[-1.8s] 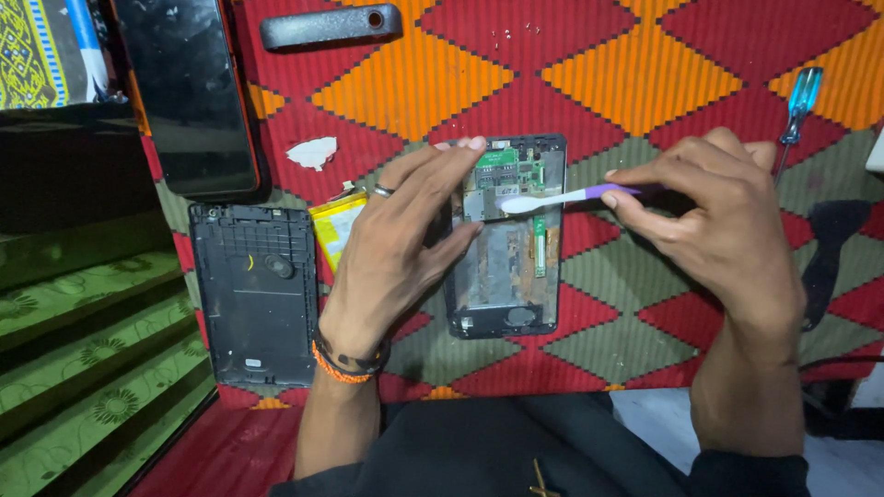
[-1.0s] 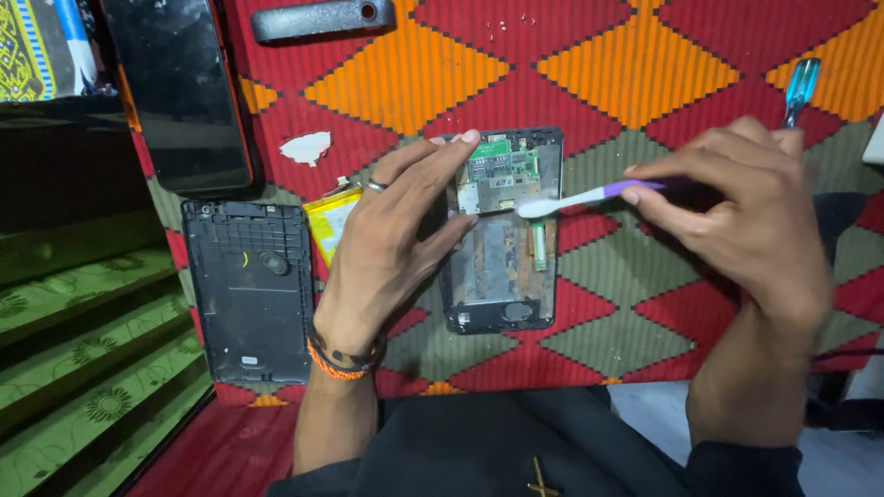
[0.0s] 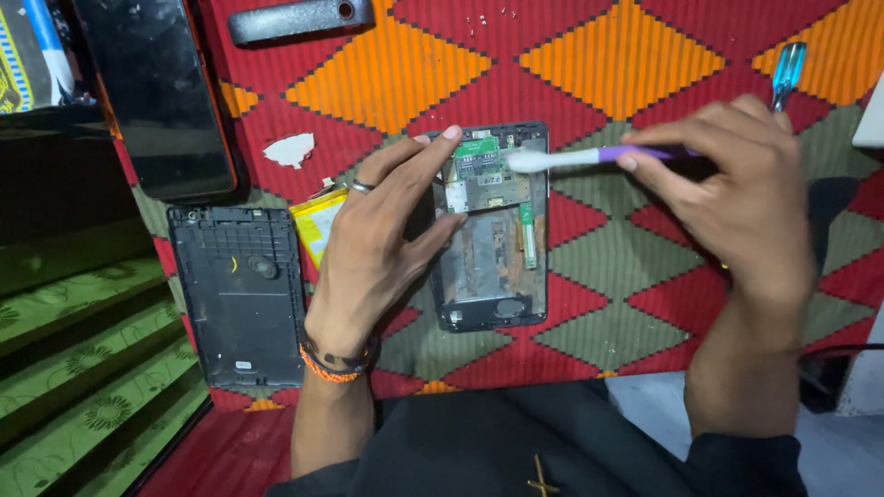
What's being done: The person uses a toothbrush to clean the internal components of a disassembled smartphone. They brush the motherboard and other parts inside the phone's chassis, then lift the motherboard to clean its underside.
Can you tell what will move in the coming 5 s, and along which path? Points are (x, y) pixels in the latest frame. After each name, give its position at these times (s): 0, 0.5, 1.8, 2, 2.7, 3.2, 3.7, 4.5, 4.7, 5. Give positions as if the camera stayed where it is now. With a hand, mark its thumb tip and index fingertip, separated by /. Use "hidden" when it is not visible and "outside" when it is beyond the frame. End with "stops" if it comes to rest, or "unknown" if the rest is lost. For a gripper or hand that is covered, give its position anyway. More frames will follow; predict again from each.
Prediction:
purple and white toothbrush: (602, 155) (541, 162) (555, 152) (561, 147) (571, 158) (572, 160) (547, 168) (543, 160) (564, 150) (538, 162)
right hand: (620, 168)/(642, 145) (561, 178)/(582, 160) (572, 168)/(601, 151) (584, 167)/(602, 146) (594, 178)/(620, 158) (589, 176)/(619, 159) (567, 185)/(594, 164) (562, 180)/(572, 154) (590, 169)/(599, 144) (558, 177)/(570, 154)

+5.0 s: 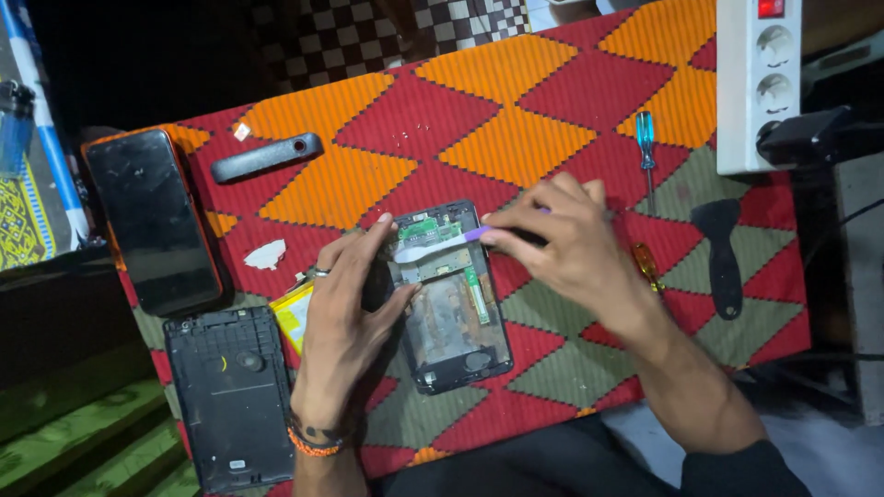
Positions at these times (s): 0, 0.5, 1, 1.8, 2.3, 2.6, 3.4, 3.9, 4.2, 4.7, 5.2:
purple and white toothbrush: (468, 236) (489, 227) (498, 220) (494, 226) (509, 217) (501, 219) (487, 214) (512, 207) (462, 259) (416, 305) (412, 304)
green phone motherboard: (434, 250) (434, 250) (434, 250) (434, 250) (434, 250) (434, 250) (434, 250) (434, 250) (434, 250) (400, 273) (380, 272)
left hand: (416, 293)/(387, 219) (418, 292)/(389, 220) (416, 295)/(386, 220) (416, 296)/(387, 221) (417, 294)/(387, 220) (417, 294)/(387, 220) (413, 295)/(385, 220) (417, 293)/(385, 219) (416, 292)/(389, 229) (408, 304)/(376, 229) (361, 307)/(332, 269)
right hand: (486, 245)/(491, 226) (509, 238)/(516, 218) (519, 231)/(524, 209) (515, 241)/(521, 217) (528, 227)/(534, 205) (516, 235)/(525, 213) (506, 223)/(516, 203) (530, 211)/(532, 199) (472, 281)/(474, 252) (433, 335)/(408, 291) (441, 330)/(428, 303)

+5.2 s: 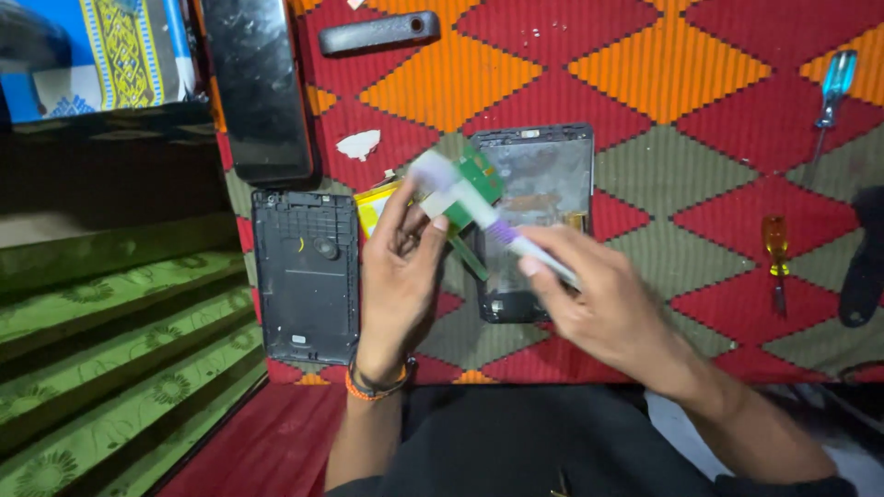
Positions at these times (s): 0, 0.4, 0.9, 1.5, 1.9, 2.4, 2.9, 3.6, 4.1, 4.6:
purple and white toothbrush: (501, 231) (538, 234) (535, 223) (508, 235) (505, 229) (515, 220) (513, 217) (520, 224) (500, 257) (526, 246)
left hand: (441, 222)/(418, 174) (434, 217)/(419, 159) (437, 215)/(426, 161) (439, 215)/(435, 164) (441, 217)/(440, 171) (440, 215)/(439, 170) (440, 214)/(437, 167) (436, 211)/(435, 164) (435, 209)/(429, 160) (431, 211)/(428, 161)
right hand: (527, 266)/(520, 234) (563, 267)/(560, 242) (554, 259)/(556, 228) (531, 268)/(536, 237) (522, 263)/(523, 235) (532, 258)/(538, 230) (529, 258)/(535, 230) (533, 270)/(543, 235) (520, 302)/(526, 267) (542, 288)/(547, 258)

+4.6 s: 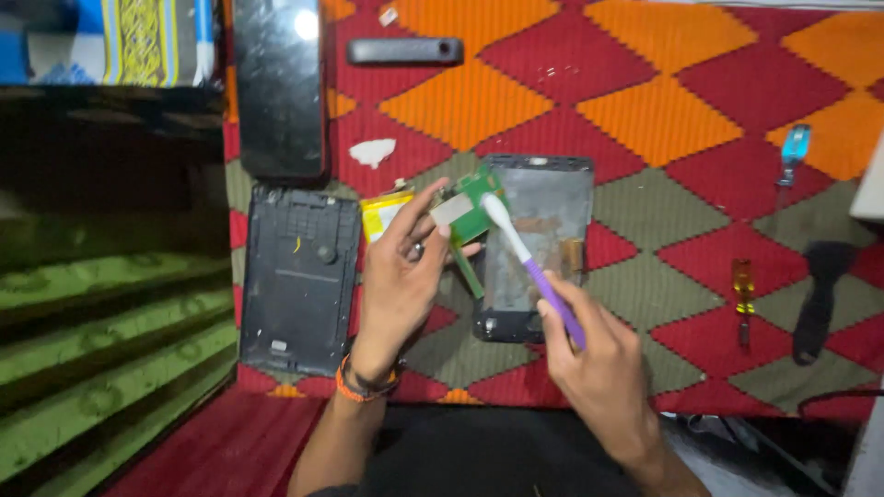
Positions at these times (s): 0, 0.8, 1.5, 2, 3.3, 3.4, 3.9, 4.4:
purple and white toothbrush: (532, 266) (502, 269) (532, 246) (512, 270) (530, 263) (507, 278) (531, 260) (527, 264)
right hand: (544, 307)/(551, 278) (519, 310)/(524, 274) (544, 289)/(549, 257) (526, 309)/(532, 278) (543, 303)/(549, 272) (523, 318)/(528, 287) (545, 300)/(550, 269) (542, 307)/(550, 271)

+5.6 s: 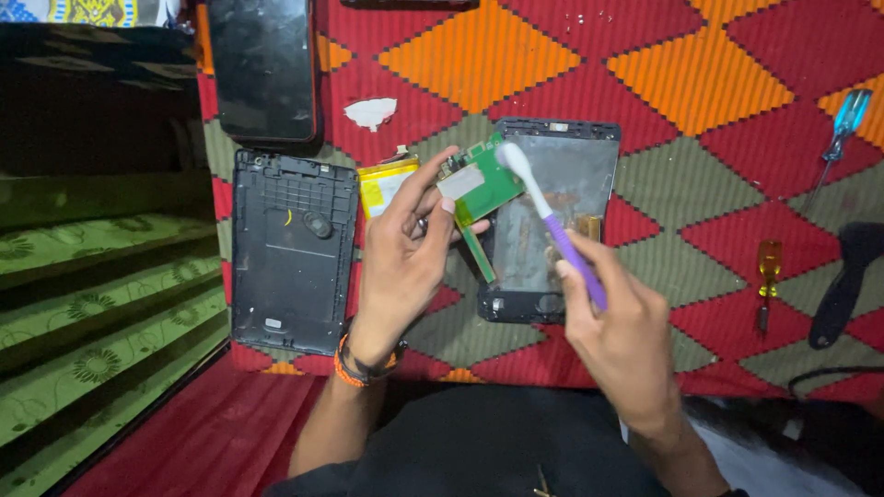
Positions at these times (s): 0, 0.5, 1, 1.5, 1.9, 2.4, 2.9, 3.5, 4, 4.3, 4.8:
purple and white toothbrush: (551, 222) (552, 257) (516, 282) (514, 287) (545, 268) (526, 276) (554, 254) (559, 249) (510, 285) (561, 271) (636, 257)
green phone motherboard: (482, 179) (484, 177) (478, 179) (479, 181) (477, 184) (479, 184) (475, 186) (479, 183) (476, 185) (464, 186) (431, 157)
yellow and silver phone battery: (384, 186) (384, 186) (384, 186) (384, 186) (384, 186) (384, 186) (384, 186) (384, 186) (384, 186) (384, 186) (417, 225)
left hand: (449, 200)/(453, 147) (455, 201)/(459, 148) (445, 204)/(447, 149) (445, 203)/(441, 140) (435, 201)/(444, 148) (443, 212)/(443, 148) (445, 208)/(444, 148) (449, 212)/(449, 149) (444, 211)/(441, 151) (433, 208)/(423, 147) (402, 157)/(395, 108)
right hand: (563, 270)/(571, 234) (568, 305)/(581, 270) (535, 321)/(541, 284) (532, 325)/(537, 289) (558, 308)/(565, 279) (540, 316)/(546, 282) (565, 293)/(572, 261) (569, 289)/(576, 263) (529, 324)/(533, 289) (578, 309)/(587, 280) (638, 294)/(650, 272)

